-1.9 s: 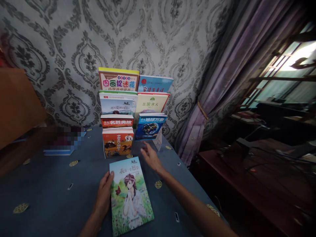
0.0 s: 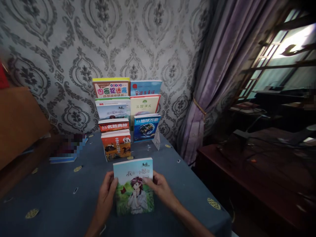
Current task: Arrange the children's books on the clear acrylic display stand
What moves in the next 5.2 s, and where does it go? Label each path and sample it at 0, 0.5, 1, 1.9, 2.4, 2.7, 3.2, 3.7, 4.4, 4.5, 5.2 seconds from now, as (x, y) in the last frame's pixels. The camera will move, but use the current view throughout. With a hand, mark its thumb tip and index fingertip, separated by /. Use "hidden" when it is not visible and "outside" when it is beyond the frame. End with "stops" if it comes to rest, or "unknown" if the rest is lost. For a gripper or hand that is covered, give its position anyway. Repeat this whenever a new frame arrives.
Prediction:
pale green book with girl illustration: (134, 188) (137, 181) (155, 106) (151, 103) (148, 106) (148, 105) (148, 107) (163, 102) (157, 131) (155, 133) (150, 139)
left hand: (120, 176)/(119, 174) (124, 178)/(119, 181) (134, 103)/(131, 106) (136, 102)/(136, 101) (136, 106)/(135, 105) (135, 106)/(134, 105) (136, 107)/(136, 106) (146, 103)/(143, 97) (144, 132)/(145, 131) (143, 134)/(144, 134) (139, 137)/(140, 135)
right hand: (143, 177)/(138, 172) (150, 178)/(143, 181) (168, 107)/(164, 106) (158, 104)/(155, 102) (156, 107)/(153, 106) (156, 106)/(152, 105) (156, 107)/(153, 107) (171, 101)/(167, 99) (164, 131)/(161, 129) (162, 133)/(160, 132) (157, 137)/(155, 136)

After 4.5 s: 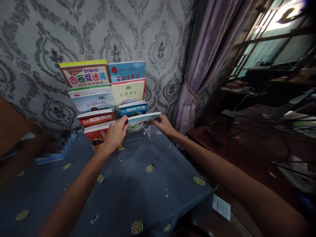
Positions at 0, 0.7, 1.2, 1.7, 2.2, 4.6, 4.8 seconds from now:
pale green book with girl illustration: (142, 122) (139, 128) (138, 122) (136, 113) (137, 114) (135, 119) (135, 118)
left hand: (128, 124)/(129, 124) (127, 128)/(127, 126) (126, 120)/(128, 120) (123, 112)/(125, 110) (126, 117)/(127, 117) (119, 111)/(122, 109) (119, 111)/(122, 109)
right hand: (150, 121)/(148, 120) (146, 126)/(145, 125) (145, 119)/(146, 118) (145, 109)/(144, 107) (145, 109)/(144, 106) (141, 115)/(141, 114) (142, 115)/(141, 114)

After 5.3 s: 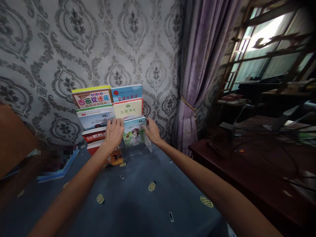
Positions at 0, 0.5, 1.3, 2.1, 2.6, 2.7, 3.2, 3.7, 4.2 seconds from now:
left hand: (119, 127)/(122, 122) (115, 122)/(117, 116) (121, 126)/(120, 127) (121, 125)/(119, 127) (121, 125)/(119, 127) (120, 126)/(118, 126) (120, 125)/(119, 125) (118, 126)/(118, 123) (96, 189)/(100, 189)
right hand: (143, 125)/(143, 120) (141, 122)/(137, 116) (142, 123)/(142, 116) (142, 125)/(141, 121) (141, 127)/(140, 124) (140, 128)/(140, 125) (141, 133)/(141, 129) (143, 139)/(143, 130) (124, 187)/(119, 181)

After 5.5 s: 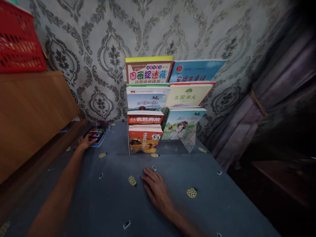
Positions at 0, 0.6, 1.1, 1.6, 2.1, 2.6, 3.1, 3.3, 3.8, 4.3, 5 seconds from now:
purple and black book with pink title band: (96, 134) (95, 150) (99, 153) (102, 163) (138, 195) (141, 188) (141, 187) (140, 194) (146, 221) (146, 225) (147, 226)
left hand: (97, 138)/(90, 135) (99, 162)/(90, 149) (99, 162)/(93, 158) (99, 163)/(93, 161) (144, 214)/(136, 200) (129, 182)/(135, 172) (133, 181)/(133, 169) (133, 187)/(133, 173) outside/(143, 204) outside/(147, 214) outside/(148, 215)
right hand: (147, 184)/(140, 178) (145, 185)/(139, 178) (145, 185)/(139, 179) (145, 186)/(139, 179) (148, 184)/(141, 180) (136, 193)/(129, 179) (140, 186)/(146, 168) (146, 198)/(150, 177) outside/(154, 207) outside/(152, 219) (159, 216)/(160, 190)

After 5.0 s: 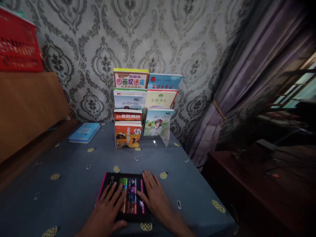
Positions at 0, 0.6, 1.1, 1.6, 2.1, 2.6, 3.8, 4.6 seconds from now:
purple and black book with pink title band: (125, 196) (128, 185) (128, 172) (128, 182) (128, 183) (129, 184) (129, 183) (131, 177)
left hand: (124, 223)/(128, 191) (121, 194)/(121, 197) (113, 167)/(110, 179) (111, 173)/(112, 171) (115, 172)/(115, 165) (115, 171)/(115, 164) (133, 175)/(144, 176) (144, 205)/(149, 202)
right hand: (137, 191)/(139, 173) (143, 187)/(140, 178) (143, 166)/(139, 163) (139, 167)/(139, 169) (116, 175)/(114, 163) (132, 166)/(129, 157) (140, 158)/(135, 153) (138, 161)/(132, 156)

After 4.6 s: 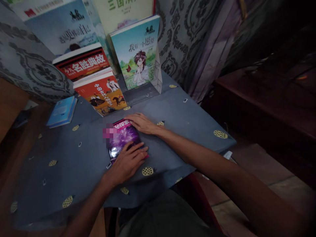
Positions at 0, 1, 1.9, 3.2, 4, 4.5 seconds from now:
purple and black book with pink title band: (125, 141) (122, 136) stops
left hand: (143, 160)/(149, 155) (136, 152)/(144, 150) (113, 137)/(116, 131) (113, 137)/(116, 131) (111, 137)/(111, 130) (110, 137)/(111, 130)
right hand: (130, 122)/(122, 119) (125, 129)/(120, 120) (129, 148)/(123, 139) (140, 162)/(132, 151) (120, 129)/(117, 123) (123, 133)/(119, 124)

